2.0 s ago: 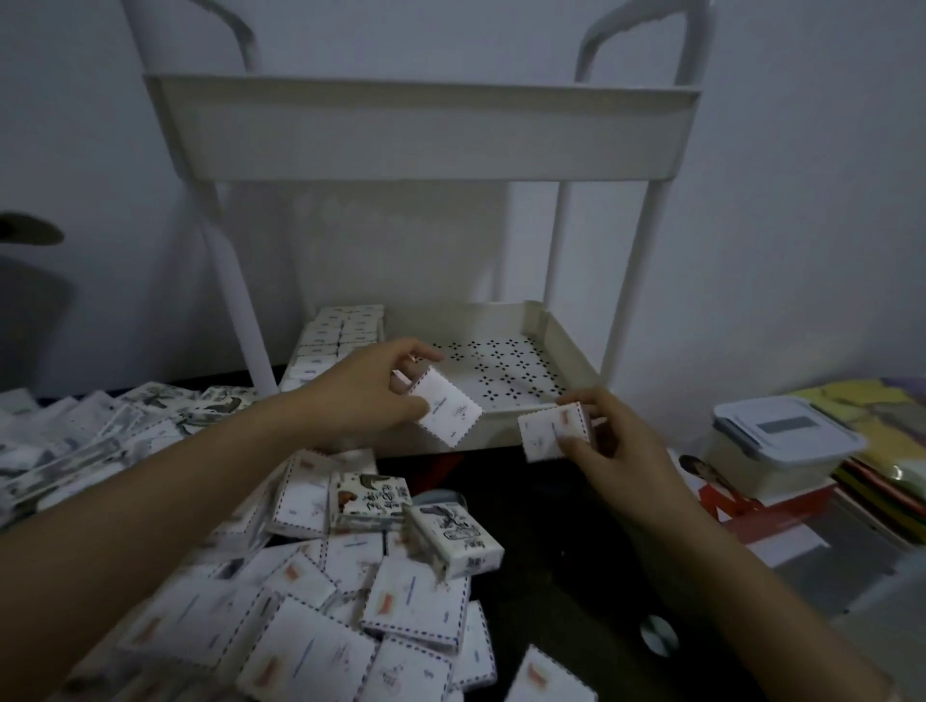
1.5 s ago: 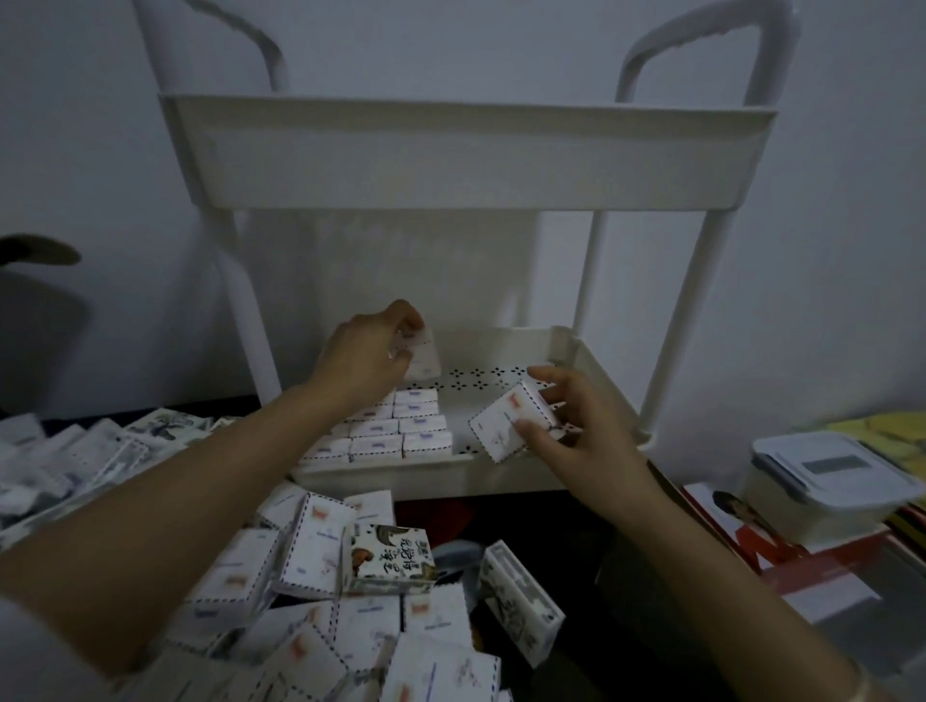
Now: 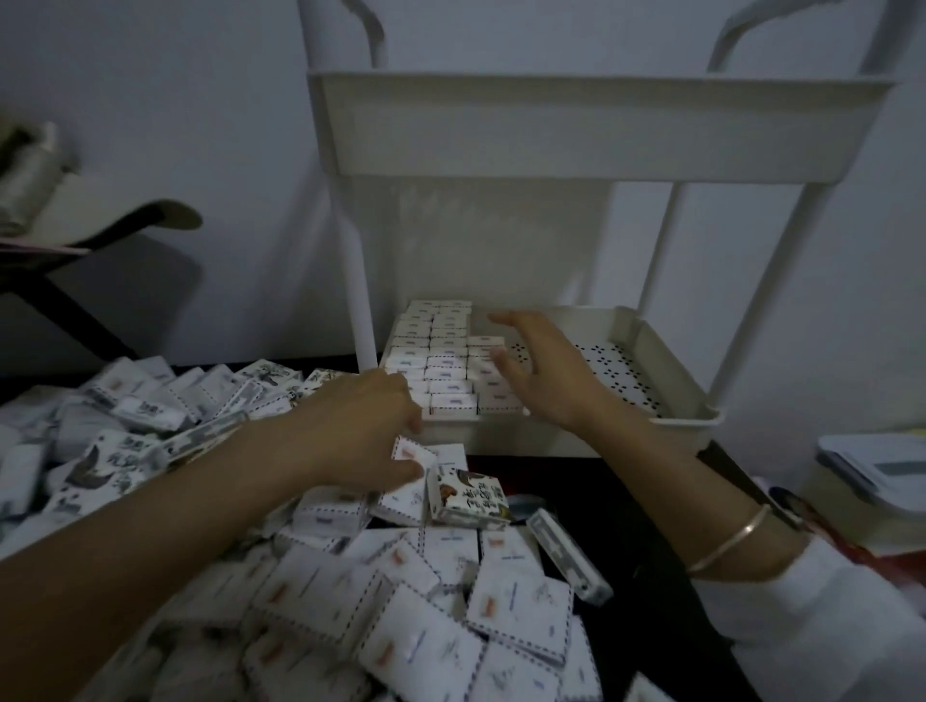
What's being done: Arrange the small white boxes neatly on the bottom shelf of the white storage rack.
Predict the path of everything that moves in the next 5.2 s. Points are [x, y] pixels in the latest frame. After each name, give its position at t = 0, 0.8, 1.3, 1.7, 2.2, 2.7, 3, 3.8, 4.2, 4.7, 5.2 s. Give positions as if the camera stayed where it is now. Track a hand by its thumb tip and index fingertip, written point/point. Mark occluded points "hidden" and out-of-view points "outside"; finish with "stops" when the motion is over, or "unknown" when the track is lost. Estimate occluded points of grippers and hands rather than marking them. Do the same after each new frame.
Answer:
small white box: [405, 482] [439, 456] [468, 341] [493, 305] [490, 333] hidden hidden hidden hidden hidden hidden
small white box: [509, 550] [514, 588] [543, 451] [537, 364] [536, 306] [486, 341] hidden hidden hidden hidden hidden
small white box: [321, 596] [321, 596] [321, 596] [321, 596] [321, 596] [321, 596] [321, 596] [332, 602] [317, 579] [441, 404] [466, 344]
small white box: [420, 647] [420, 647] [420, 647] [420, 647] [420, 647] [420, 647] [420, 647] [419, 632] [445, 563] [514, 447] [537, 289]
left hand: [424, 463]/[429, 425] [444, 454]/[456, 400] [471, 337]/[472, 309] [483, 301]/[494, 281] [473, 325]/[496, 328] [460, 323]/[477, 321] [461, 373]/[488, 387] [294, 600]/[345, 534] [320, 625]/[355, 526] [430, 357]/[435, 380] [458, 333]/[466, 331]
right hand: [493, 346]/[492, 312] [495, 608]/[480, 507] [528, 441]/[534, 408] [542, 354]/[543, 320] [539, 301]/[541, 283] [487, 325]/[483, 323] [497, 313]/[499, 296] [402, 659]/[398, 566] [425, 580]/[430, 519] [501, 439]/[483, 400] [530, 270]/[533, 260]

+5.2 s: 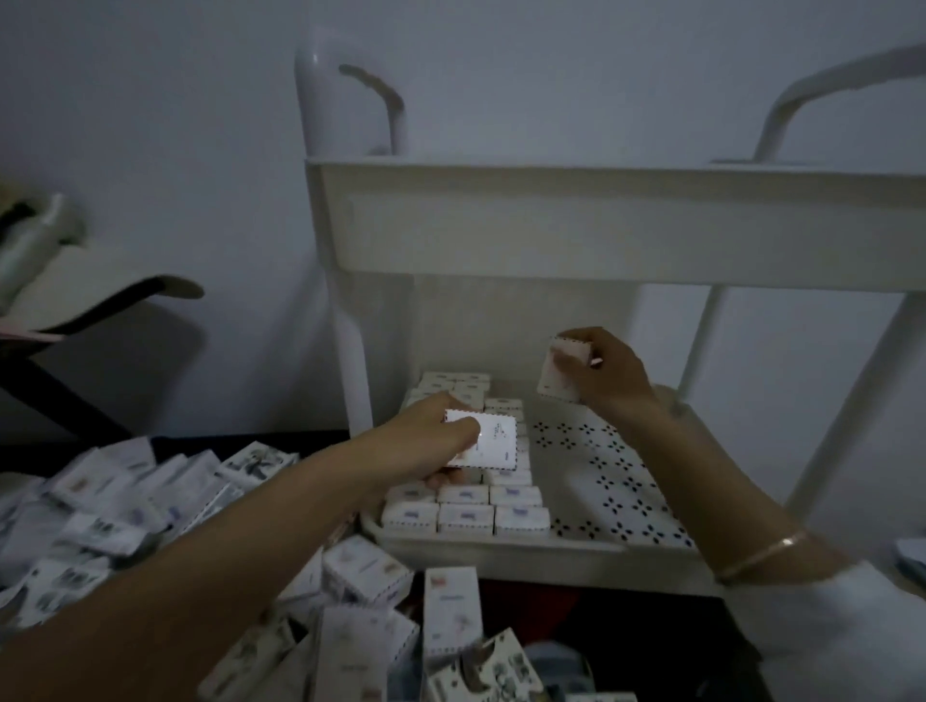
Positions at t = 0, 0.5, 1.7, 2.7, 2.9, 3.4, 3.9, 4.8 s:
small white box: [482, 439] [476, 342] [511, 403] hidden hidden hidden hidden hidden
small white box: [564, 369] [509, 387] hidden hidden hidden hidden hidden hidden
small white box: [352, 654] [352, 654] [352, 654] [344, 688] [349, 642] [505, 453] [511, 387] hidden
small white box: [453, 611] [453, 611] [453, 611] [440, 590] [453, 584] [591, 527] [553, 371] [517, 363]
left hand: [473, 427]/[482, 423] [470, 331]/[461, 312] [500, 419]/[512, 411] outside/[393, 574] [365, 663]/[390, 530] [503, 434]/[504, 422] [532, 362]/[538, 375] [510, 402]/[508, 394]
right hand: [557, 349]/[560, 337] [501, 392]/[505, 379] [526, 391]/[527, 370] [412, 610]/[474, 593] [446, 594]/[477, 553] [574, 467]/[571, 481] [533, 386]/[543, 355] [515, 349]/[528, 344]

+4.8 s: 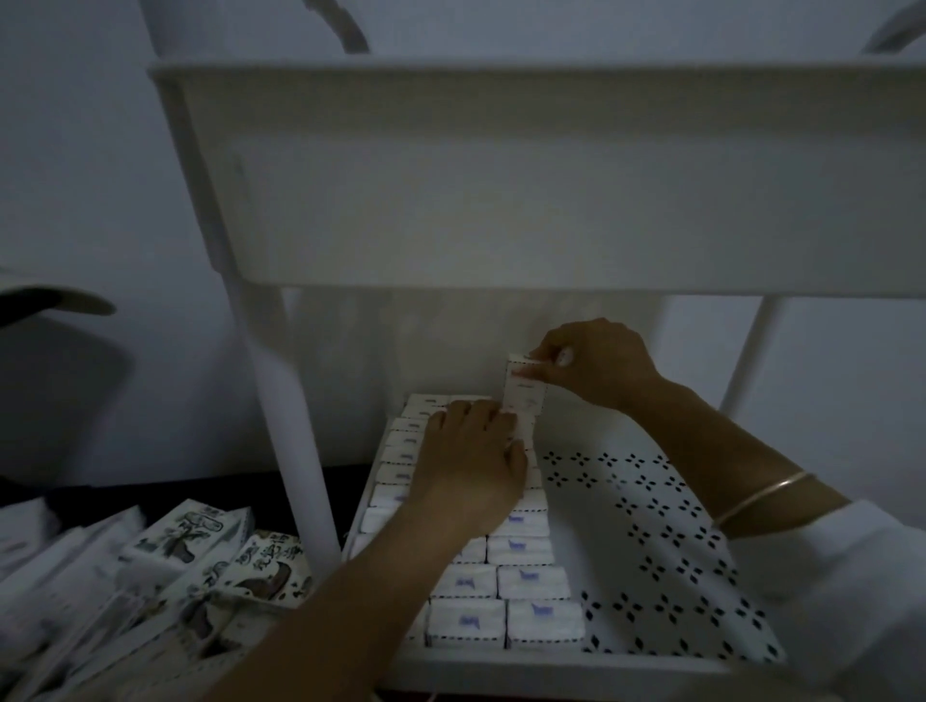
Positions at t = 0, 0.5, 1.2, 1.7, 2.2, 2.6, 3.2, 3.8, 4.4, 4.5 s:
small white box: [524, 385] [513, 409] [634, 528] [636, 608] [626, 635] stops
left hand: [518, 438]/[513, 422] [513, 429]/[512, 402] [526, 437]/[523, 396] [541, 513]/[559, 469] [524, 654]/[563, 625] outside unknown
right hand: [520, 367]/[536, 359] [517, 391]/[522, 401] [633, 502]/[616, 447] [664, 578]/[623, 548] [689, 598]/[625, 525] [735, 686]/[669, 611] outside unknown

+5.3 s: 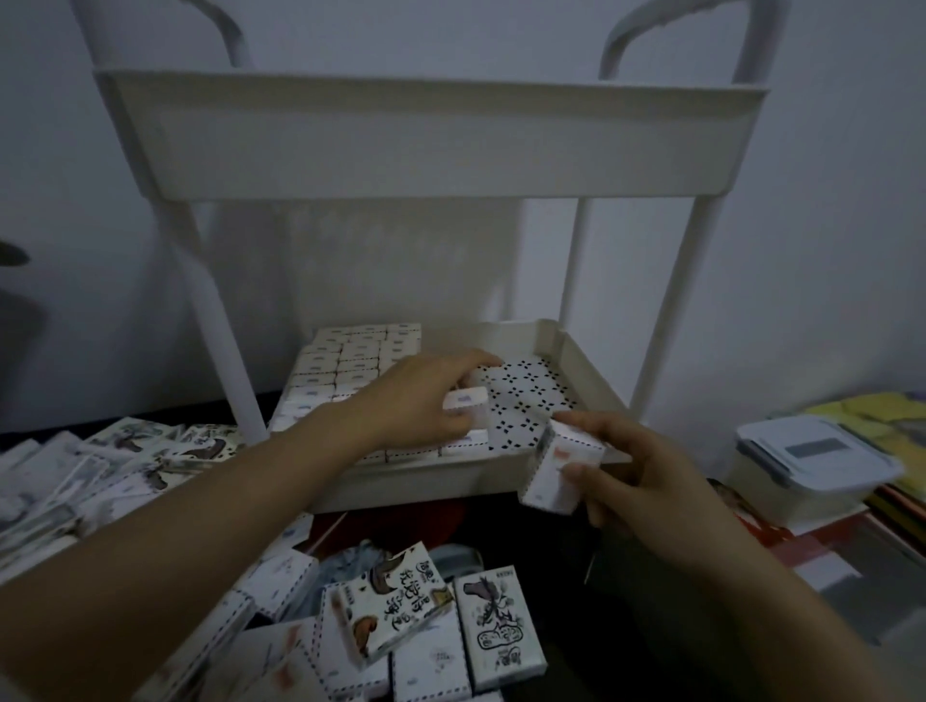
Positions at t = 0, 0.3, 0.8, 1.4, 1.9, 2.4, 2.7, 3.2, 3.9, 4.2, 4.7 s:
small white box: [466, 408] [464, 419] [456, 424] hidden hidden hidden hidden hidden hidden hidden hidden
small white box: [560, 466] [546, 404] [467, 384] hidden hidden hidden hidden hidden hidden hidden hidden
small white box: outside outside outside outside outside [280, 640] [363, 577] [400, 418] [407, 345] [411, 325] [444, 367]
small white box: outside outside outside outside outside outside outside [534, 452] [479, 349] [445, 386] [443, 394]
left hand: [480, 419]/[501, 367] [482, 427]/[479, 411] [420, 411]/[454, 402] [345, 482]/[383, 487] outside/[292, 655] outside/[290, 555] [378, 642]/[372, 492] [379, 417]/[422, 411] [406, 324]/[411, 332] [413, 314]/[399, 299] [445, 370]/[453, 344]
right hand: [569, 462]/[556, 417] [536, 381]/[546, 380] [476, 386]/[465, 359] [453, 386]/[442, 353] [456, 632]/[435, 633] outside/[450, 687] outside/[485, 629] [528, 445]/[501, 400] [477, 345]/[477, 348] [452, 388]/[451, 373] [456, 388]/[482, 368]

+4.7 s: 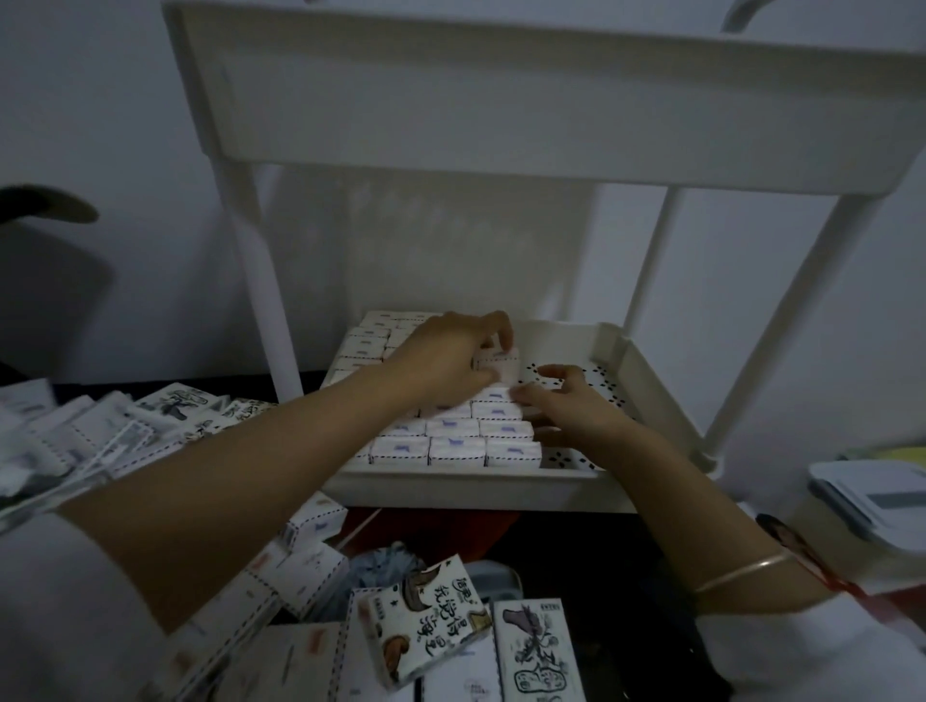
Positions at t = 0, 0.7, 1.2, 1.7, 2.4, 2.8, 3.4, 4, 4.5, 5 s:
small white box: outside outside outside outside [399, 544] [434, 450] [466, 322] [495, 353] hidden hidden
small white box: outside outside outside outside [550, 544] [582, 382] [496, 357] hidden hidden hidden
left hand: [498, 369]/[509, 342] [410, 452]/[437, 446] outside outside [361, 594]/[405, 531] [411, 466]/[414, 432] [456, 349]/[463, 309] [507, 345]/[504, 322] [488, 340]/[498, 325] outside
right hand: [507, 389]/[536, 370] [453, 550]/[437, 546] outside/[316, 688] outside/[368, 692] [514, 560]/[545, 462] [550, 362]/[576, 356] [512, 370]/[499, 355] [531, 362]/[532, 343] [529, 364]/[525, 322] outside

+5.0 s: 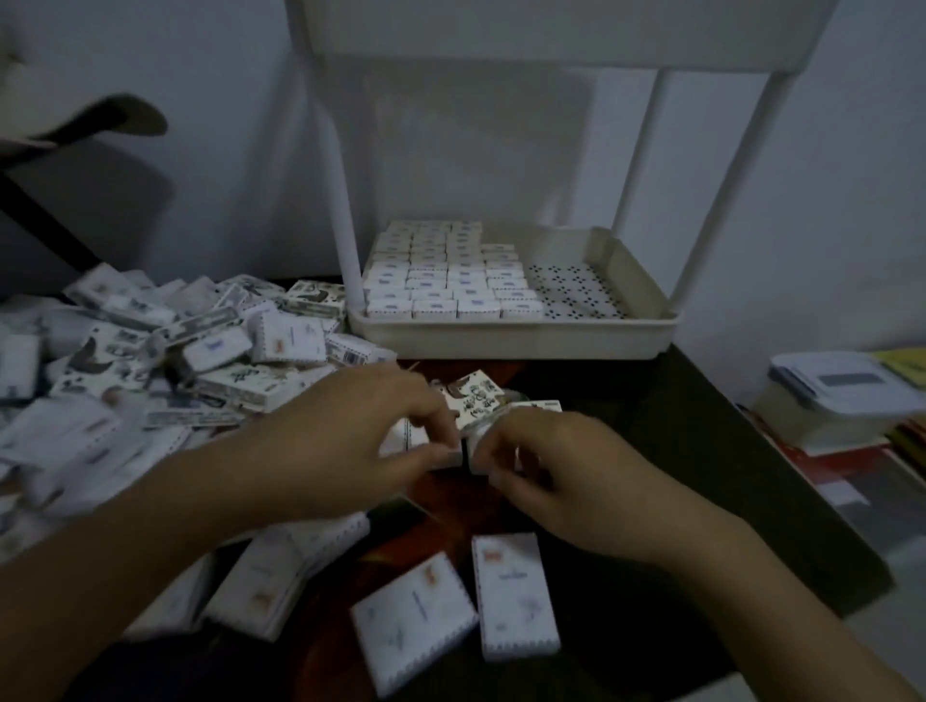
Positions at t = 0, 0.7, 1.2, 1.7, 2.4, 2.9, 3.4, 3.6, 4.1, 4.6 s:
small white box: [414, 620] [429, 563] [458, 404] [460, 235] [489, 196] [513, 213] [504, 243] [500, 239] hidden hidden
small white box: [514, 593] [538, 515] [581, 386] [550, 211] [496, 248] hidden hidden hidden hidden hidden
left hand: [461, 447]/[462, 447] [431, 630]/[491, 515] [460, 443]/[502, 352] [488, 244]/[488, 228] [491, 187]/[486, 173] [510, 209]/[517, 192] [502, 229]/[511, 227] [488, 233]/[503, 230] [434, 299]/[448, 304] [301, 524]/[356, 435]
right hand: [485, 472]/[466, 459] [516, 578]/[515, 463] [526, 418]/[568, 339] [542, 202]/[547, 220] [513, 242]/[495, 248] [507, 240]/[520, 236] [509, 243]/[514, 236] [512, 241]/[512, 242] [458, 272]/[453, 257] [385, 458]/[363, 458]

